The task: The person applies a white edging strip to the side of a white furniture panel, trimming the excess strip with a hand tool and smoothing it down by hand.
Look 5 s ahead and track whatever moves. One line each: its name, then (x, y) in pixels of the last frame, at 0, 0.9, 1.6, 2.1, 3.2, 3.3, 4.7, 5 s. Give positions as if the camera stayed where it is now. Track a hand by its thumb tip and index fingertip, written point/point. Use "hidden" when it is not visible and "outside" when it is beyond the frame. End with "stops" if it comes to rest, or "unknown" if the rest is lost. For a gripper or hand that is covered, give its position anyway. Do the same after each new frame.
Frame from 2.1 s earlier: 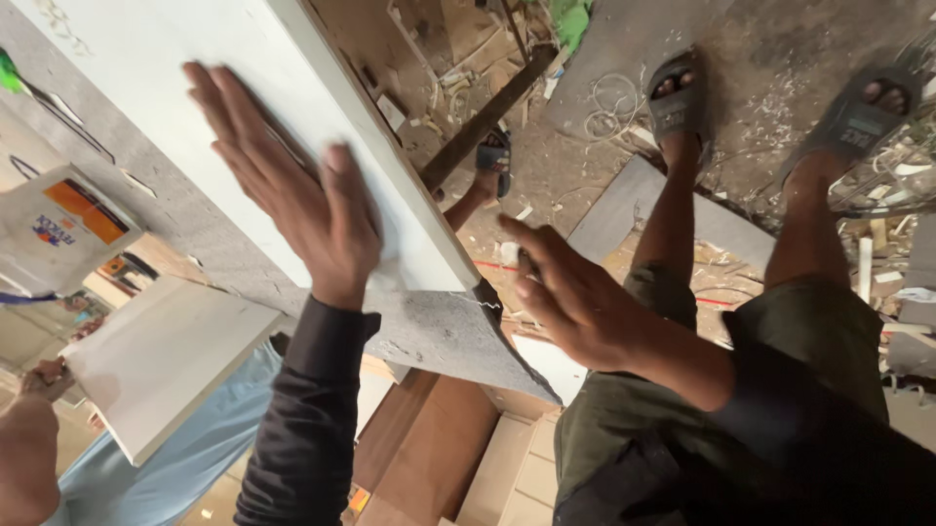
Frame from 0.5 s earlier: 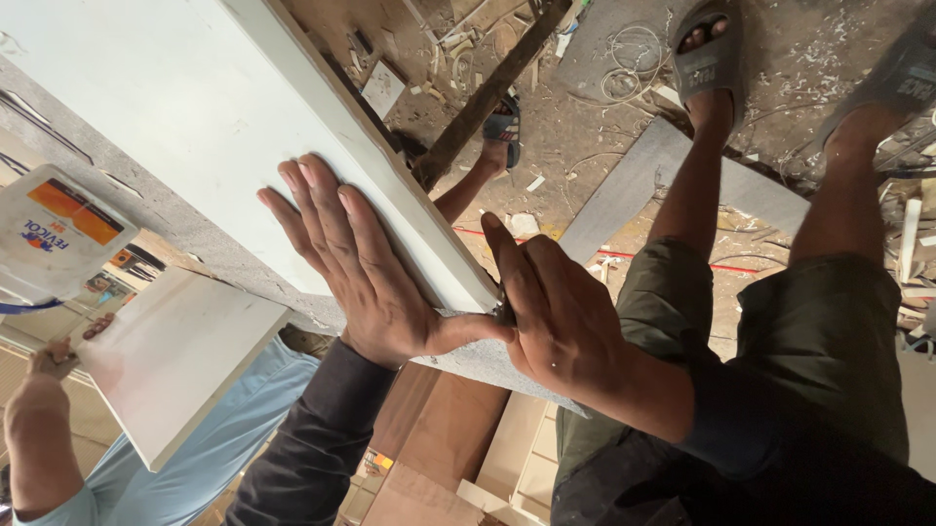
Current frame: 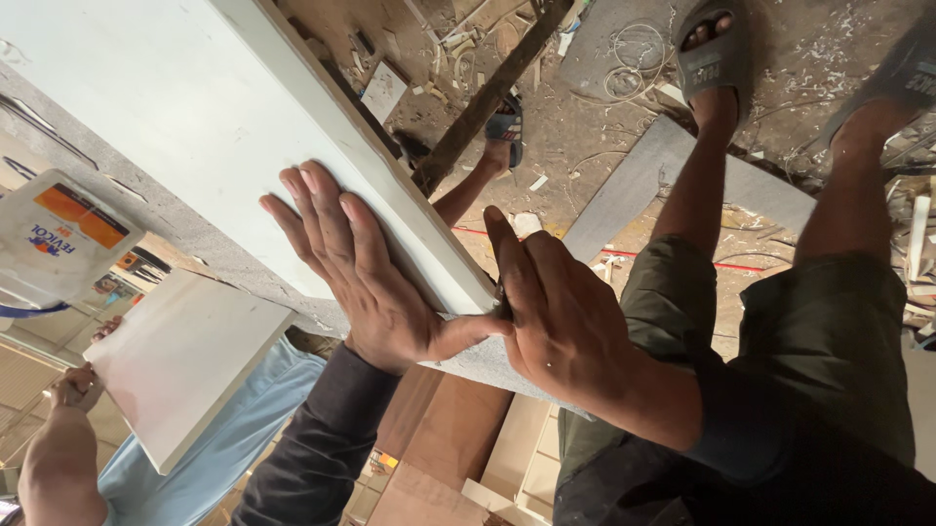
white furniture panel: (175, 95) (160, 81) (129, 60) (101, 33) outside outside outside outside
flat metal trimming blade: (505, 308) (498, 312) (463, 270) (455, 263) (433, 243) (433, 243) outside outside
left hand: (503, 333)/(344, 198) (457, 353)/(342, 199) (420, 277)/(351, 205) (423, 278)/(356, 207) (429, 277)/(359, 209) (423, 272)/(360, 210) outside outside
right hand: (503, 289)/(496, 209) (483, 348)/(484, 245) (434, 290)/(445, 187) (433, 291)/(447, 206) (391, 256)/(397, 144) (395, 269)/(403, 154) outside outside

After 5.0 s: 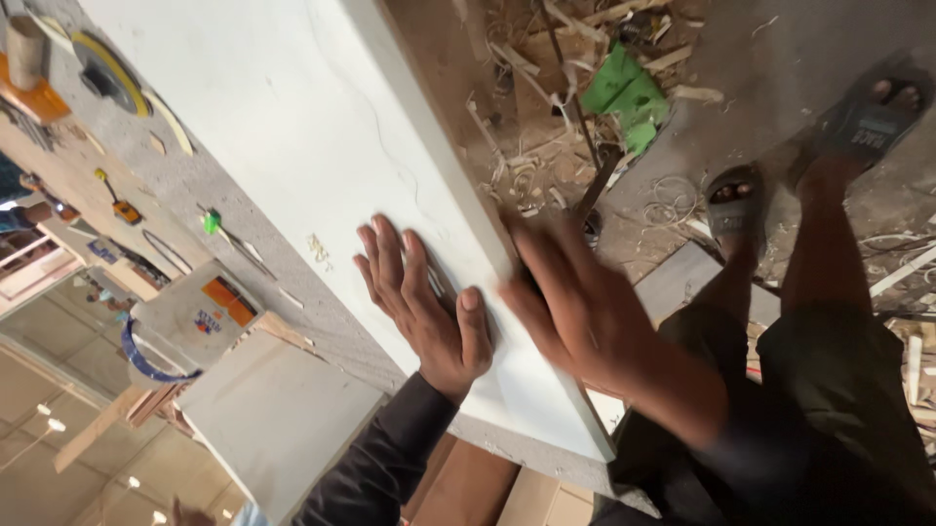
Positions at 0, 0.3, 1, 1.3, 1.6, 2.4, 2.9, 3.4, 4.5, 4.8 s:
white furniture panel: (322, 153) (316, 140) (266, 95) (264, 90) (266, 88) (286, 96) (293, 97) (302, 121) outside outside
flat metal trimming blade: (526, 278) (524, 281) (412, 74) outside outside outside outside outside hidden hidden
left hand: (468, 289)/(408, 232) (468, 291)/(406, 232) (463, 286)/(402, 227) (460, 288)/(399, 228) (462, 291)/(401, 229) (461, 295)/(400, 235) (462, 291)/(400, 232) (456, 305)/(391, 248) outside outside
right hand: (502, 286)/(514, 217) (501, 295)/(502, 241) (377, 89)/outside outside outside outside outside outside unknown

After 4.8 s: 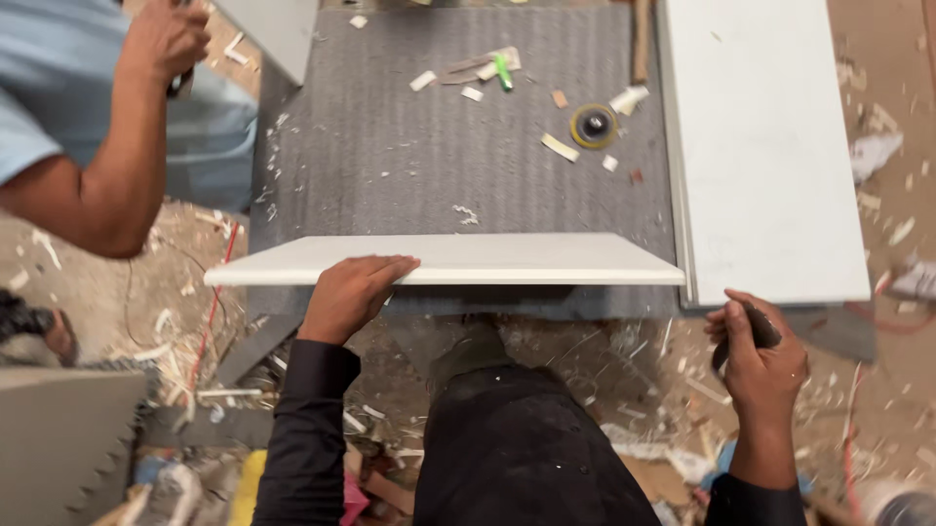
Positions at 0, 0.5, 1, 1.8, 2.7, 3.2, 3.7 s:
white furniture panel: (450, 259) (411, 226) (434, 260) (402, 255) (369, 248) (388, 244) (409, 238)
flat metal trimming blade: (743, 336) (684, 207) (656, 277) (245, 228) (212, 233) (387, 244) (268, 206)
left hand: (388, 277)/(414, 260) (420, 231)/(402, 206) (314, 213)/(265, 204) (205, 230)/(236, 207) (199, 231)/(238, 209) (211, 223)/(244, 204) (214, 204)/(254, 193)
right hand: (730, 307)/(725, 295) (628, 229)/(626, 205) (643, 280)/(629, 256) (243, 243)/(212, 243) (214, 249)/(200, 249) (387, 260)/(360, 266) (265, 220)/(250, 215)

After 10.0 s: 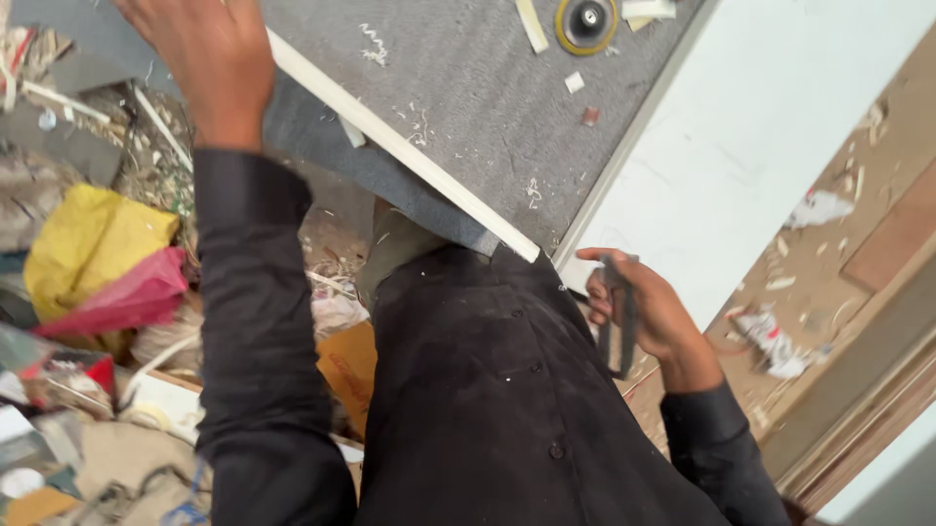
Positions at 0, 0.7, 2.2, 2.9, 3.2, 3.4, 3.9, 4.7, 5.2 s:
white furniture panel: (329, 99) outside (295, 24) (260, 24) (257, 39) (262, 46) (264, 69) (258, 81) (269, 85)
flat metal trimming blade: (617, 319) (580, 240) (526, 192) (529, 205) (532, 211) (532, 216) (476, 212) (480, 223) (489, 235)
left hand: outside (542, 190)/(555, 160) (461, 188)/(552, 172) (482, 198)/(536, 198) (489, 207)/(536, 203) (486, 213)/(535, 203) (472, 223)/(533, 213) (470, 245)/(526, 221) (464, 239)/(527, 222)
right hand: (619, 251)/(580, 255) (570, 208)/(579, 199) (531, 181)/(572, 224) (539, 197)/(566, 239) (538, 206)/(559, 240) (529, 206)/(560, 245) (521, 211)/(559, 245) (515, 230)/(548, 251) (514, 230)/(530, 247)

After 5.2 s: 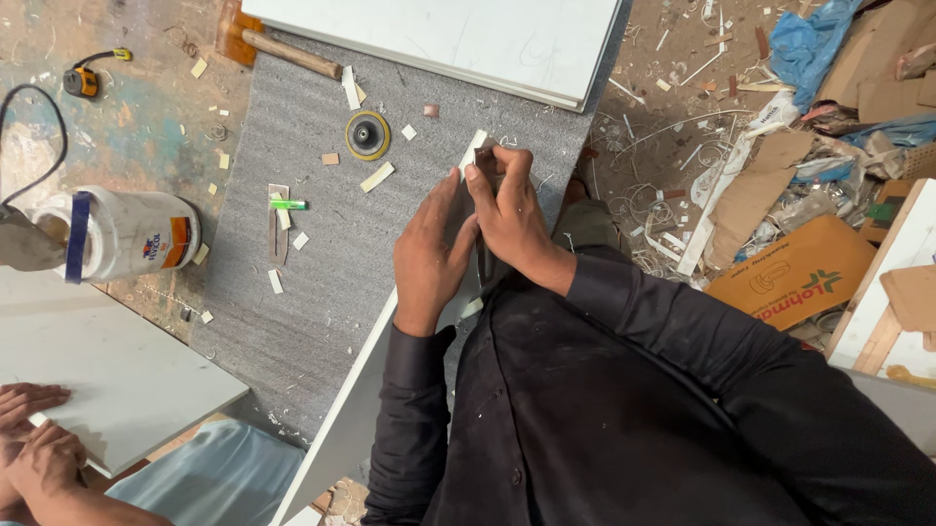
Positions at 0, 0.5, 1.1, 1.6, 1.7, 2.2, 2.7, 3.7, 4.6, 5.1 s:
white furniture panel: (373, 362) (383, 356) (389, 353) (389, 331) (392, 320) (385, 296) (378, 275) (373, 213) (377, 217) (388, 201)
flat metal trimming blade: (484, 197) (491, 206) (520, 224) (506, 166) (503, 161) (489, 131) (504, 113) (488, 112) (497, 118) (499, 119)
left hand: (480, 220)/(455, 171) (484, 207)/(458, 173) (483, 201)/(462, 172) (489, 180)/(454, 158) (490, 171)/(452, 155) (476, 142)/(441, 152) (467, 106)/(441, 129) (478, 112)/(443, 111) (505, 119)/(455, 128) (501, 117)/(462, 129)
right hand: (473, 177)/(493, 158) (483, 162)/(501, 153) (509, 164)/(521, 144) (489, 178)/(506, 129) (487, 176)/(501, 126) (477, 153)/(479, 100) (502, 113)/(493, 97) (491, 135)/(464, 98) (500, 139)/(476, 104) (508, 130)/(485, 103)

